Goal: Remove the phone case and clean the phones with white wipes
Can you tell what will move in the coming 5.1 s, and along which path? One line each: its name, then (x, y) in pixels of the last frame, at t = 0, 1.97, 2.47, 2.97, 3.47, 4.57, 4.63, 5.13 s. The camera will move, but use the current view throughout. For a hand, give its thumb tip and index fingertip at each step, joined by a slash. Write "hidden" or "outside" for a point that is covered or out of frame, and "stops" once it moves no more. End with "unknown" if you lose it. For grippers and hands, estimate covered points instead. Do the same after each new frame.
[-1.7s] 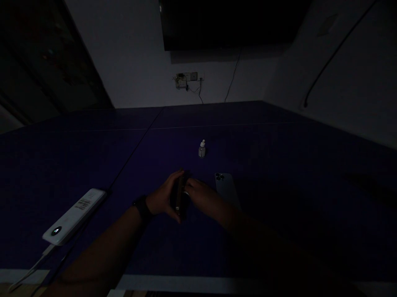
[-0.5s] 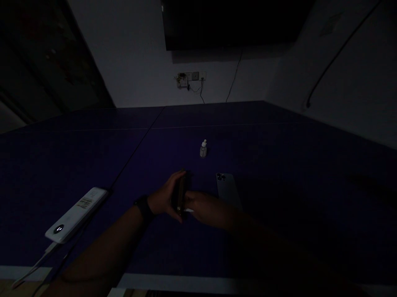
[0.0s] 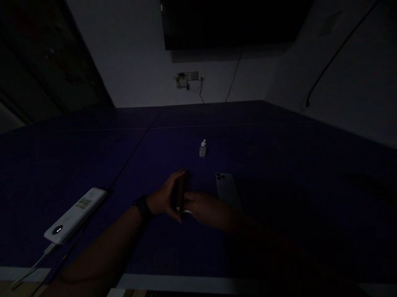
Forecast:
white wipe: (187, 211) (188, 190) (187, 191) (190, 217) (189, 207) (188, 216) (189, 217) (187, 210)
right hand: (186, 210)/(180, 212) (187, 191)/(180, 191) (187, 193)/(180, 192) (190, 221)/(180, 221) (186, 209)/(180, 210) (187, 217)/(179, 220) (187, 220)/(179, 224) (186, 212)/(180, 213)

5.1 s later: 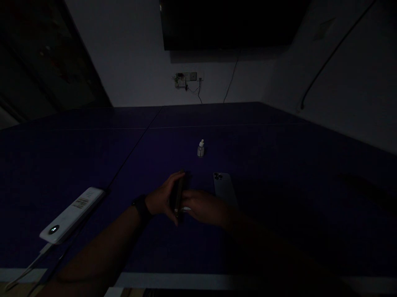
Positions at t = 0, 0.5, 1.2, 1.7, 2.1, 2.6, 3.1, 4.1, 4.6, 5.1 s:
white wipe: (185, 210) (186, 215) (184, 215) (184, 215) (184, 216) (186, 209) (188, 199) (190, 192) hidden hidden
right hand: (185, 211)/(178, 212) (184, 217)/(175, 219) (182, 219)/(175, 222) unknown

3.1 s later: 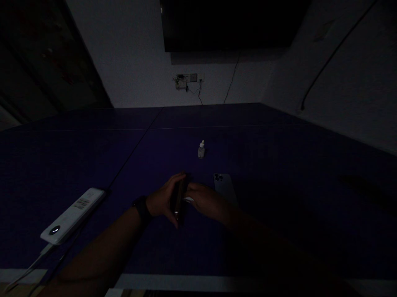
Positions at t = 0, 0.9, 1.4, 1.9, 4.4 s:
dark smartphone: (179, 198) (179, 199) (180, 199) (181, 200) (177, 189)
left hand: (176, 235)/(185, 176) (177, 236)/(185, 177) (176, 237)/(186, 177) (178, 238)/(186, 178) (182, 210)/(184, 187)

